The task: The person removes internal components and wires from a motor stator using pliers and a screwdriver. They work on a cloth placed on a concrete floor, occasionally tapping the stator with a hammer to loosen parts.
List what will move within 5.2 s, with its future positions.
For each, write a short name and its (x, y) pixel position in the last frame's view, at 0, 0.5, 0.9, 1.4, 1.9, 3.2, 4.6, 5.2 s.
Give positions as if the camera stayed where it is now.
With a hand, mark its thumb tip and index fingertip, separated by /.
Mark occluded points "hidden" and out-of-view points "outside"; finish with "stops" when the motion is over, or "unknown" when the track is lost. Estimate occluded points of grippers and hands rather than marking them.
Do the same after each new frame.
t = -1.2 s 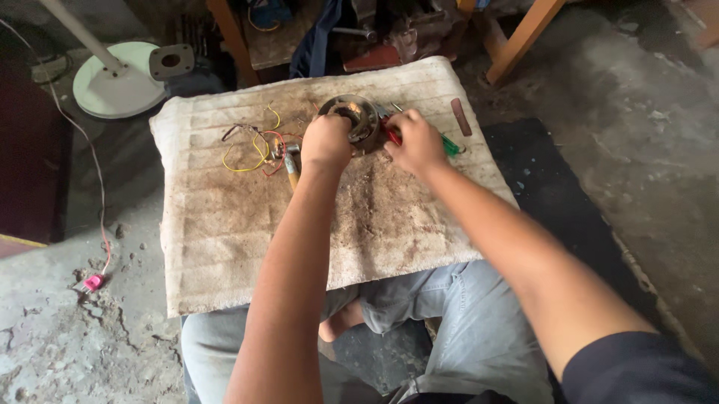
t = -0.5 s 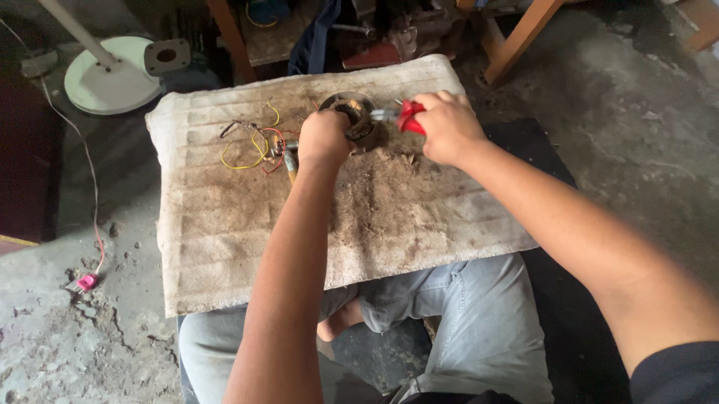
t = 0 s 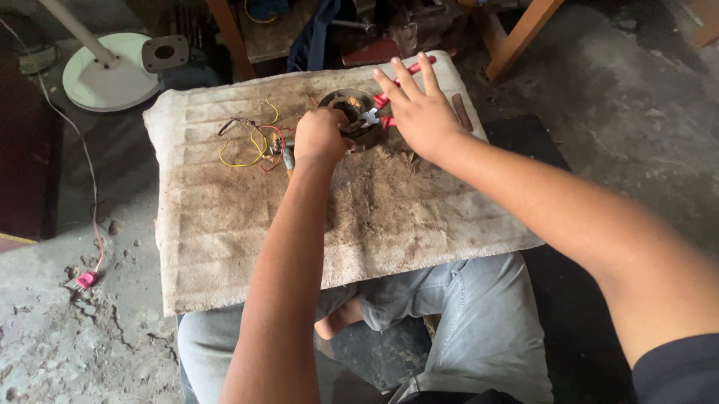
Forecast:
red-handled pliers: (390, 107) (378, 100) (386, 102) (397, 119) (396, 116) (396, 137) (394, 129) (374, 98)
right hand: (411, 119)/(410, 104) (397, 115)/(398, 95) (414, 110)/(413, 103) (410, 136)/(407, 120) (414, 128)/(410, 115) (413, 170)/(410, 155) (413, 144)/(400, 132) (369, 72)/(372, 63)

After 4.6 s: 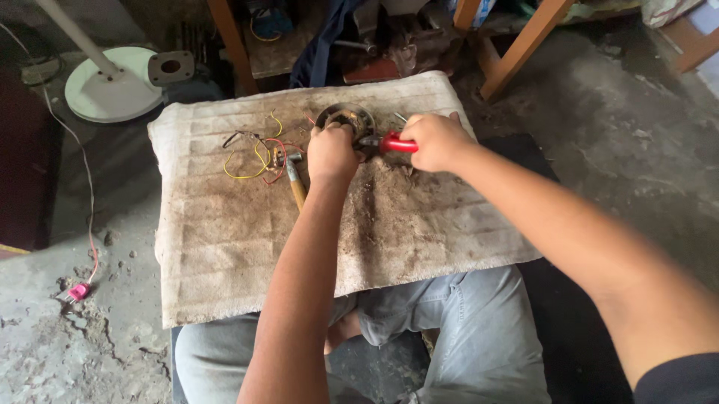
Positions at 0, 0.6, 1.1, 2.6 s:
red-handled pliers: (398, 143) (380, 112) (390, 94) (367, 100)
right hand: (416, 156)/(403, 145) (376, 88)/(378, 79) (395, 66)/(414, 28) (354, 80)/(355, 59)

